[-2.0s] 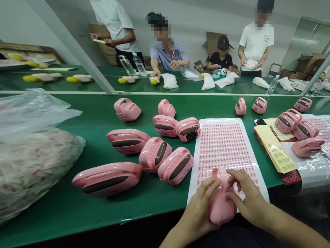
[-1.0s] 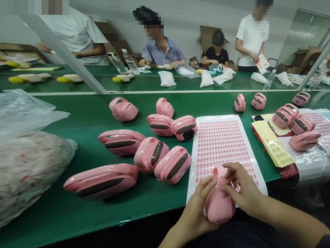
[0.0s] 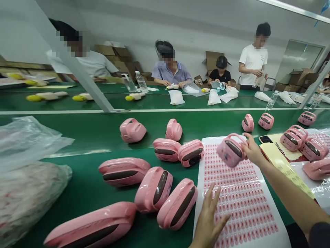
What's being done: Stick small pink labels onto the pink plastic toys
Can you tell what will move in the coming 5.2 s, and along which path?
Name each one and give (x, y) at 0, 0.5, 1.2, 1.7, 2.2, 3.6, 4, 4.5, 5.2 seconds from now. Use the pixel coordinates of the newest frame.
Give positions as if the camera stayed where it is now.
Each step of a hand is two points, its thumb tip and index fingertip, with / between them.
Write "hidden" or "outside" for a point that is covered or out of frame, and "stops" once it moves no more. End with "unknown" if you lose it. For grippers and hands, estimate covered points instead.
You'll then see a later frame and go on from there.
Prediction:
pink plastic toy with handle: (231, 151) (230, 126) (243, 128) stops
pink plastic toy with handle: (178, 204) (178, 204) (202, 191) (207, 201) (211, 209) (223, 209) (222, 209) (222, 209) (208, 208)
left hand: (224, 212)/(221, 189) (223, 216)/(228, 203) (215, 224)/(218, 210) unknown
right hand: (239, 145)/(240, 135) (225, 120)/(229, 115) (213, 170)/(213, 151) (282, 158)/(282, 161) (280, 160)/(282, 164) (228, 205)/(230, 205) (226, 206)/(228, 206) (233, 206)/(230, 211) outside/(229, 247)

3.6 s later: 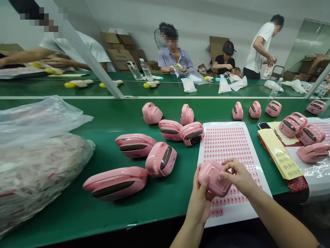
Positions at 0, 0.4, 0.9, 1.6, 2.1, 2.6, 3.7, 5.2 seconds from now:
pink plastic toy with handle: (214, 178) (214, 178) (213, 178) (204, 180) (202, 183) (206, 187) (207, 186) (189, 191)
left hand: (208, 173)/(200, 163) (207, 173)/(199, 164) (206, 172)/(200, 163) (187, 176)/(195, 166) (185, 184)/(201, 170) (193, 188)/(205, 176) (196, 186)/(206, 171) (172, 201)/(181, 180)
right hand: (218, 174)/(220, 175) (217, 175)/(219, 175) (222, 174)/(218, 177) (228, 213)/(219, 208) (224, 196)/(235, 178) (221, 184)/(231, 170) (220, 185)/(222, 169) (224, 206)/(224, 188)

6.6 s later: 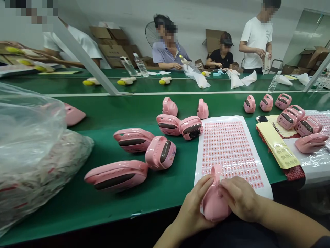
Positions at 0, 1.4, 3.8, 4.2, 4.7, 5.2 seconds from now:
pink plastic toy with handle: (216, 196) (205, 181) (240, 101) stops
left hand: (218, 215)/(212, 179) (181, 183)/(204, 172) unknown
right hand: (225, 192)/(222, 181) (225, 184)/(220, 171) (273, 134)/(274, 137) (279, 138)/(279, 139) (280, 138)/(280, 142) (276, 135)/(276, 141)

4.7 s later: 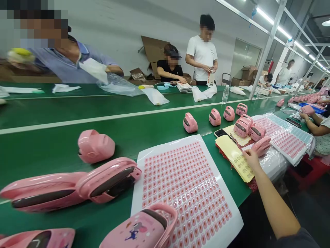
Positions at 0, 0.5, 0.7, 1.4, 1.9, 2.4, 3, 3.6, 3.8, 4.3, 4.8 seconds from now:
pink plastic toy with handle: hidden hidden (162, 231) outside outside outside outside outside outside outside outside
right hand: (242, 150)/(242, 154) (235, 155)/(237, 159) (194, 198)/(199, 199) (169, 223)/(172, 225) outside/(186, 238) outside outside/(172, 213) (156, 244)/(170, 217) (156, 245)/(166, 220) outside outside/(169, 239)

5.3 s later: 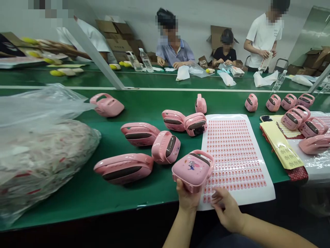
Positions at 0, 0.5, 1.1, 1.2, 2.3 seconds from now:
pink plastic toy with handle: (193, 169) (218, 188) (221, 186) (221, 185) (224, 183)
left hand: (182, 180)/(184, 164) (213, 209)/(211, 170) (217, 209)/(214, 170) (218, 208)/(213, 170) (227, 206)/(222, 170)
right hand: (217, 198)/(215, 184) (222, 179)/(221, 154) (225, 178)/(224, 159) (226, 177)/(225, 158) (224, 161)/(221, 145)

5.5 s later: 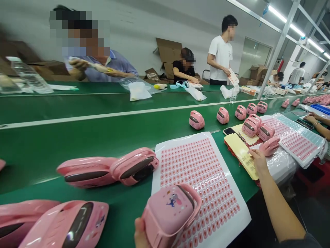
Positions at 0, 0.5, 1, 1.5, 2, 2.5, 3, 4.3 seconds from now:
pink plastic toy with handle: (171, 212) (176, 218) (174, 220) (173, 219) (134, 247) (140, 247) outside outside
left hand: (143, 213)/(158, 197) (166, 210)/(163, 196) (164, 211)/(161, 200) (160, 210)/(159, 200) outside/(128, 224) outside/(142, 218) outside/(161, 215) outside
right hand: (248, 149)/(248, 153) (184, 208)/(187, 207) (184, 205)/(186, 207) (190, 206)/(187, 208) outside outside/(189, 214) (174, 230)/(188, 203) outside

